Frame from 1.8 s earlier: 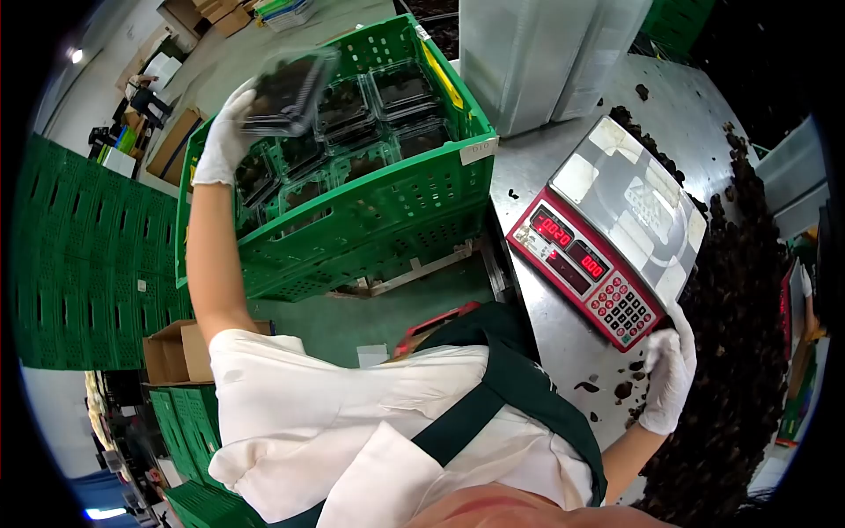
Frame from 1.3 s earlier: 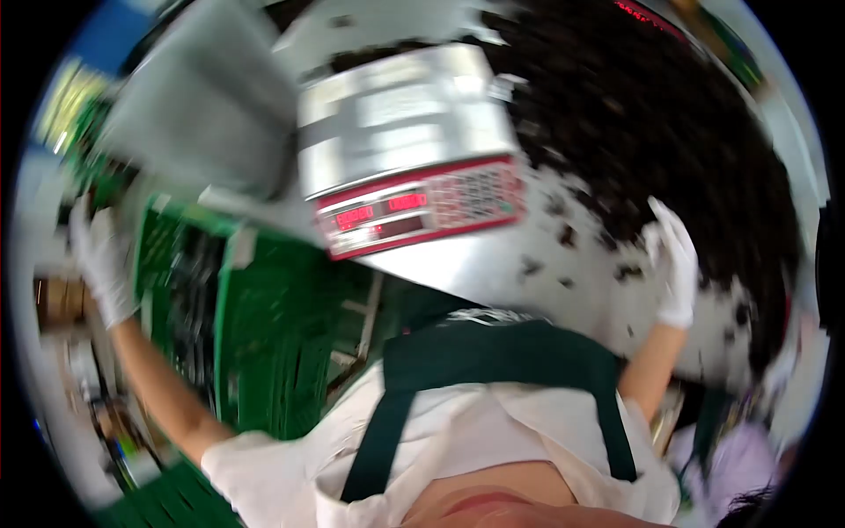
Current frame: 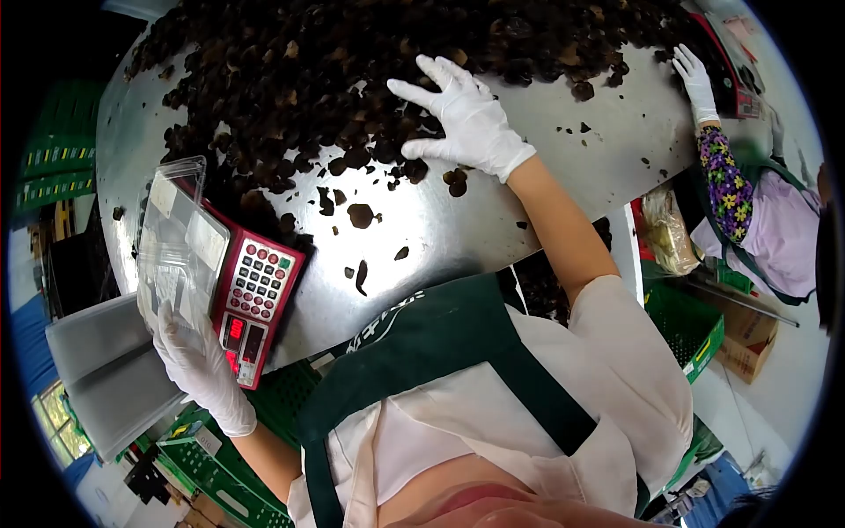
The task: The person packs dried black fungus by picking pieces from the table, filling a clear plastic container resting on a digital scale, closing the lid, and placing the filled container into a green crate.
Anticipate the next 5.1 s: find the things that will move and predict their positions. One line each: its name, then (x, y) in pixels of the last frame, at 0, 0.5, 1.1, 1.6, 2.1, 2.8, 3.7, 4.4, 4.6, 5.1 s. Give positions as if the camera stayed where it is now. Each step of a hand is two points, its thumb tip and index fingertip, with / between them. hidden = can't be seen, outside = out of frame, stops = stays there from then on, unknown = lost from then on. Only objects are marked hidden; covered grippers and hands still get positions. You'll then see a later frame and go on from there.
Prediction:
open clear plastic clamshell container: (177, 251) (176, 257) (177, 268) (184, 261) (187, 268) (178, 257) stops
handful of dried black fungus: hidden hidden (418, 49) (382, 70) (170, 243) (185, 272) stops
piece of dried black fungus: hidden hidden hidden hidden hidden hidden (427, 96) (360, 190) (368, 208) (371, 221)
left hand: (196, 318)/(166, 301) (189, 339)/(160, 324) (176, 358)/(151, 348) (193, 344)/(180, 333) (207, 329)/(190, 322) (200, 338)/(168, 334) (373, 224)/(382, 197) (373, 197)/(360, 166) (373, 218)/(371, 190) (377, 231)/(371, 201)
right hand: (404, 150)/(395, 84) (422, 86)/(430, 79) (393, 61)/(407, 50) (323, 41)/(311, 50) (112, 274)/(131, 276) (402, 64)/(394, 50) (429, 90)/(411, 87) (371, 176)/(367, 177) (376, 199)/(377, 203) (394, 192)/(394, 203)

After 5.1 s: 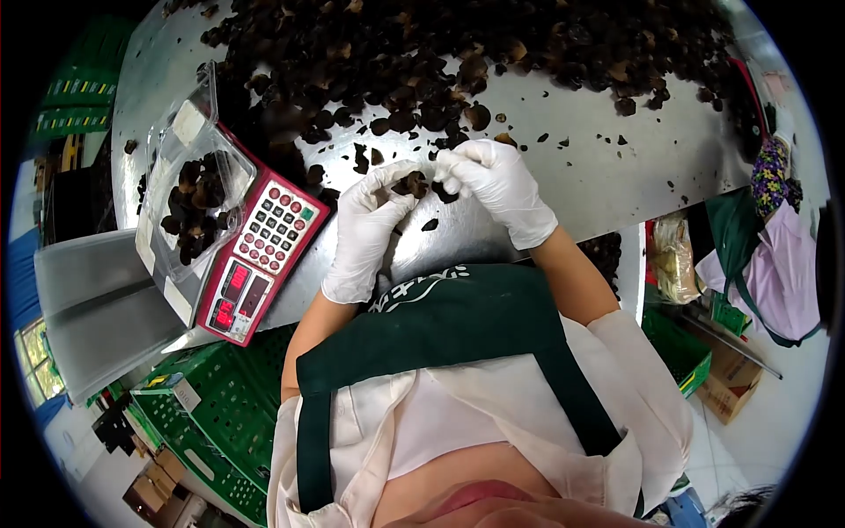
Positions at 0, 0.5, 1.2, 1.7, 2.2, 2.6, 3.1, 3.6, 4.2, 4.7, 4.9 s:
piece of dried black fungus: (411, 185) (365, 177) (383, 175) hidden hidden hidden hidden hidden hidden hidden hidden
small bunch of dried black fungus: hidden hidden hidden hidden hidden hidden hidden hidden (542, 84) (501, 134) (471, 134)
piece of dried black fungus: hidden hidden hidden hidden hidden hidden hidden hidden hidden (396, 87) (435, 116)
left hand: (415, 196)/(415, 164) (363, 185)/(366, 147) (391, 181)/(410, 151) (384, 105)/(422, 56) (400, 121)/(397, 69) (383, 95)/(374, 43) (414, 165)/(427, 107) (415, 203)/(419, 146) (361, 45)/(366, 25) (394, 91)/(392, 63) (434, 130)/(433, 96)
right hand: (440, 160)/(436, 171) (454, 165)/(452, 146) (509, 73)/(506, 61) (486, 35)/(481, 9) (462, 95)/(455, 71) (420, 58)/(409, 25) (460, 76)/(463, 54) (440, 38)/(429, 28) (554, 89)/(532, 67) (481, 112)/(461, 106) (454, 108)/(441, 87)

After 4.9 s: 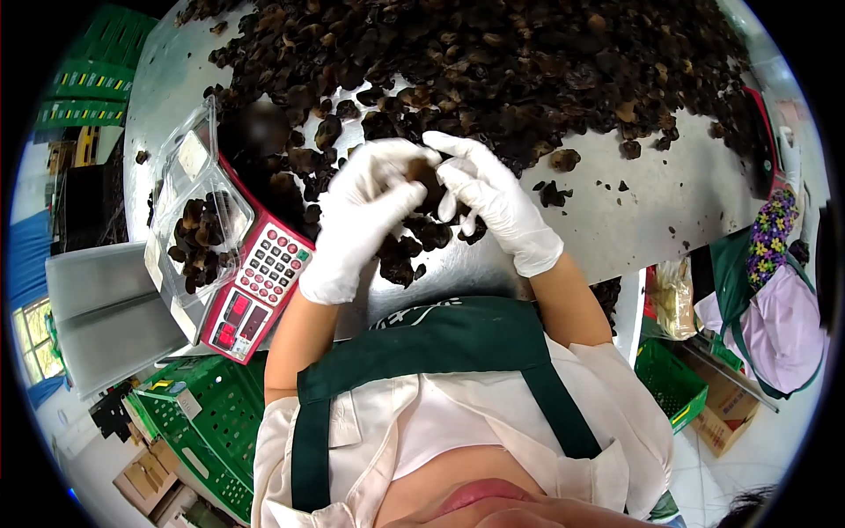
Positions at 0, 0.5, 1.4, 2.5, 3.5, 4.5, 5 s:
small bunch of dried black fungus: (458, 193) (499, 175) (480, 170) (472, 178) (455, 220) (463, 220) (479, 185)
piece of dried black fungus: hidden hidden hidden hidden (398, 107) (454, 82) (429, 166)
left hand: (420, 190)/(421, 153) (428, 97)/(426, 77) (441, 77)/(444, 60) (444, 175)/(452, 163) (404, 117)/(406, 100) (458, 100)/(458, 88) (415, 182)/(417, 164)
right hand: (439, 170)/(433, 138) (493, 146)/(468, 157) (458, 174)/(438, 172) (452, 177)/(437, 176) (430, 241)/(423, 233) (438, 243)/(427, 231) (442, 189)/(439, 155)

